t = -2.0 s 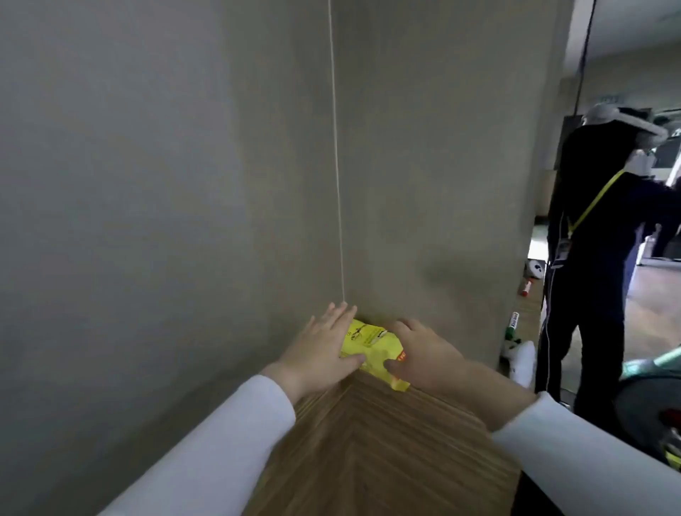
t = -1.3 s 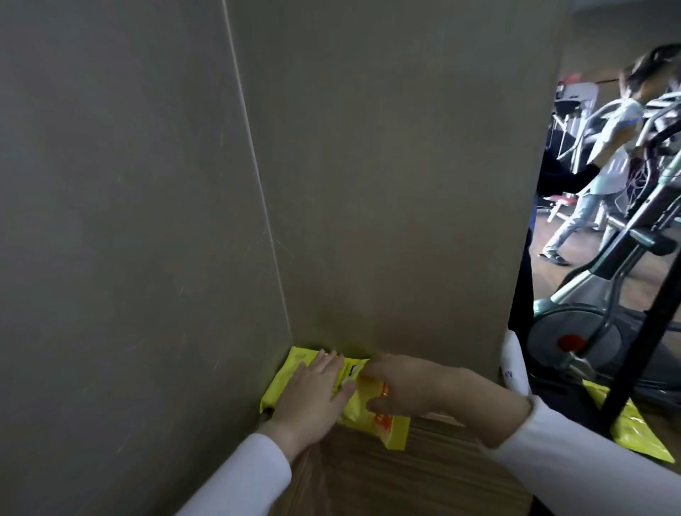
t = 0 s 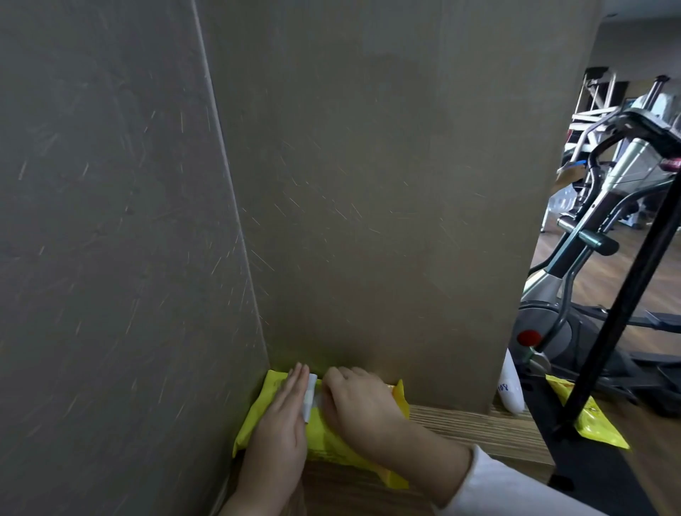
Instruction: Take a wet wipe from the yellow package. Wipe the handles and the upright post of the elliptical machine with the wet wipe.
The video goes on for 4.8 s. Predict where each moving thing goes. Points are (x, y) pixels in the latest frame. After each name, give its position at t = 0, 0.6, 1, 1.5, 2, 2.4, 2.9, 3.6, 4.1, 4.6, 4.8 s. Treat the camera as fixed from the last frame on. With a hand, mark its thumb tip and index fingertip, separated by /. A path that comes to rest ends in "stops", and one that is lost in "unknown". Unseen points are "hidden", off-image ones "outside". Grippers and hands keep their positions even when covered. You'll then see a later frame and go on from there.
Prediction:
white wet wipe: hidden (351, 365) (368, 362) (401, 365) (622, 412) outside hidden hidden hidden hidden hidden
yellow wet wipe package: (321, 425) (325, 425) (320, 422) (336, 422) (336, 422) hidden hidden hidden hidden hidden hidden
left hand: (298, 405)/(309, 366) (314, 395)/(300, 354) (359, 408)/(351, 381) (372, 359)/(392, 368) (613, 389)/(607, 346) outside unknown
right hand: (323, 389)/(330, 394) (380, 352)/(382, 361) (397, 347)/(398, 352) (441, 353)/(446, 360) outside outside unknown

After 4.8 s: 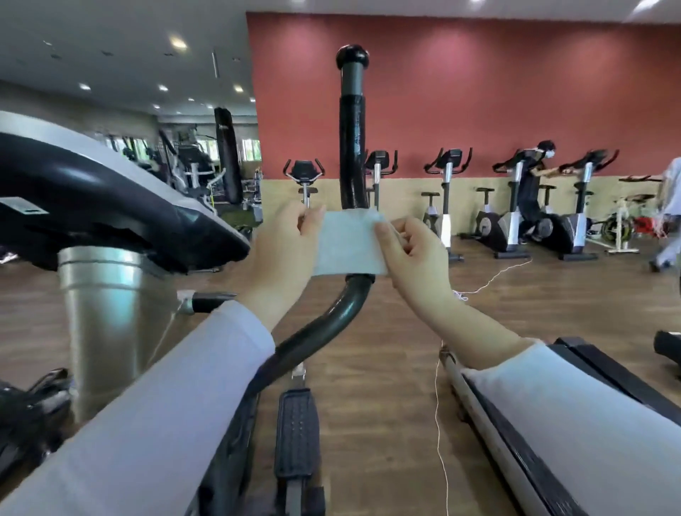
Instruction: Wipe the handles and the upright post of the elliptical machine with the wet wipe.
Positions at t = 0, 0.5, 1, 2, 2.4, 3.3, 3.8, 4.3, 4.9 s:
white wet wipe: (350, 241) (362, 147) (359, 100) (352, 96) (350, 103) (344, 113) (342, 99) (341, 97) (335, 84)
left hand: (318, 204)/(309, 233) (339, 110)/(328, 127) (334, 64)/(324, 81) (328, 80)/(340, 96) (343, 111)/(348, 93) (373, 160)/(359, 155) (362, 177)/(343, 144) (362, 177)/(345, 144) (365, 176)/(344, 137)
right hand: (382, 222)/(390, 248) (388, 135)/(391, 152) (387, 90)/(384, 104) (374, 99)/(361, 84) (365, 108)/(353, 87) (353, 122)/(337, 105) (347, 118)/(335, 106) (344, 118)/(333, 111) (319, 94)/(332, 93)

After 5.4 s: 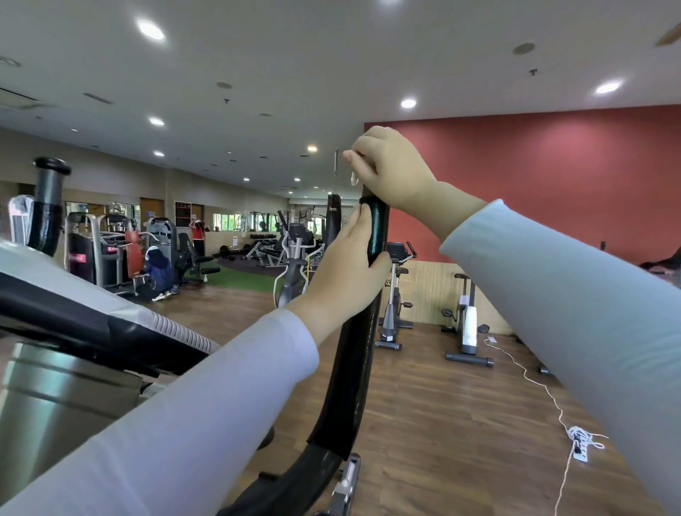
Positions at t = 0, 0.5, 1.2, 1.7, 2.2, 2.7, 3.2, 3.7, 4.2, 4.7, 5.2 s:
white wet wipe: (355, 172) (354, 167) (353, 171) (359, 173) (357, 167) (356, 167) (354, 158) (366, 149) (371, 163) (370, 188) (363, 212)
left hand: (386, 247)/(367, 195) (384, 247)/(370, 195) (383, 249)/(370, 196) (380, 231)/(379, 182) (385, 234)/(381, 188) (383, 235)/(379, 189) (381, 232)/(380, 189) (388, 270)/(388, 226) (383, 305)/(387, 263) (373, 318)/(380, 279) (363, 351)/(372, 310)
right hand: (348, 149)/(359, 168) (363, 150)/(366, 167) (360, 155)/(353, 175) (351, 159)/(350, 177) (358, 140)/(374, 153) (359, 145)/(365, 167) (370, 137)/(362, 164) (381, 144)/(369, 140) (376, 175)/(364, 171) (359, 226)/(351, 214) (357, 249)/(343, 229)

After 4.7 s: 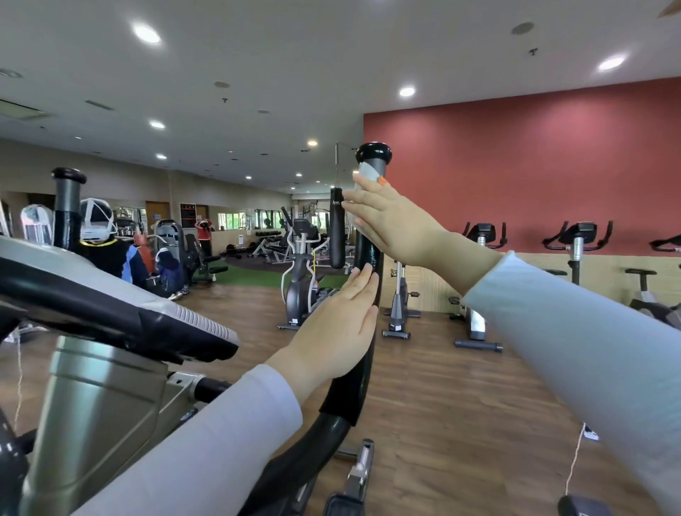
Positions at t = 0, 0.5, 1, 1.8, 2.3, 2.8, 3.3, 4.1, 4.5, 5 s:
white wet wipe: (367, 181) (361, 205) (359, 268) (348, 329) (326, 391) (325, 397) hidden hidden (171, 501) outside
left hand: (375, 302)/(379, 266) (366, 331)/(373, 294) (346, 379)/(348, 334) (316, 444)/(309, 395) (260, 501)/(269, 454) outside/(246, 463) outside outside outside outside/(49, 515)
right hand: (358, 218)/(351, 206) (357, 240)/(343, 221) (351, 300)/(345, 289) (328, 375)/(327, 377) (294, 452)/(301, 437) (287, 443)/(300, 450) (207, 504)/(237, 496) outside outside outside

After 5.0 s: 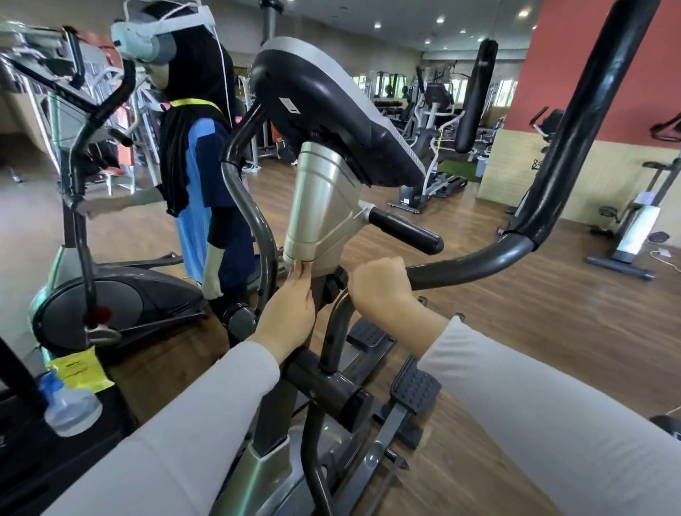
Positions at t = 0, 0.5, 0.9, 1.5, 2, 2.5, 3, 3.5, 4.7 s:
white wet wipe: (360, 276) (349, 282) (369, 278) (406, 271) (443, 263) (435, 258) (367, 272) (379, 268) (328, 340)
left hand: (309, 288)/(307, 254) (307, 283)/(309, 252) (305, 287)/(306, 254) (320, 290)/(314, 258) (376, 283)/(379, 263) (363, 291)/(371, 269) (332, 343)/(334, 315) (319, 367)/(325, 344) (276, 355)/(284, 328)
right hand: (364, 287)/(372, 285) (333, 321)/(332, 300) (346, 296)/(355, 288) (348, 280)/(365, 282) (440, 257)/(463, 262) (387, 283)/(409, 275) (351, 311)/(342, 285) (356, 299)/(356, 288) (319, 366)/(320, 363)

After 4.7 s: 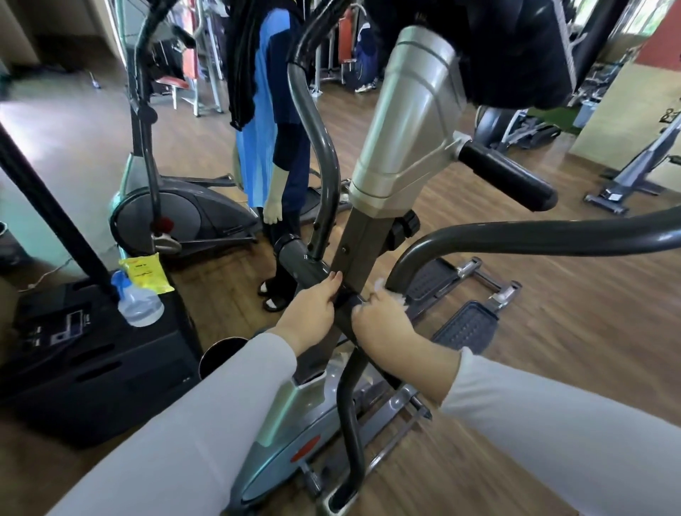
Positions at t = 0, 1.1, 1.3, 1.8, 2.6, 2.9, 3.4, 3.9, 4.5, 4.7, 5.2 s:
white wet wipe: (384, 291) (350, 301) (359, 305) (384, 337) (389, 335) (391, 330) (388, 298) (399, 281) (404, 269) (412, 259) (482, 234)
left hand: (327, 297)/(338, 269) (331, 294)/(336, 269) (335, 298)/(339, 271) (342, 293)/(339, 259) (358, 283)/(348, 249) (357, 287)/(348, 252) (368, 258)/(375, 217) (381, 220)/(387, 173) (379, 219)/(389, 170) (377, 221)/(389, 170) (373, 221)/(388, 170)
right hand: (371, 317)/(372, 314) (340, 343)/(333, 303) (349, 343)/(341, 305) (379, 375)/(370, 334) (378, 351)/(398, 321) (394, 334)/(392, 330) (393, 303)/(413, 280) (381, 279)/(421, 261) (387, 256)/(415, 250) (398, 244)/(417, 245) (483, 219)/(500, 240)

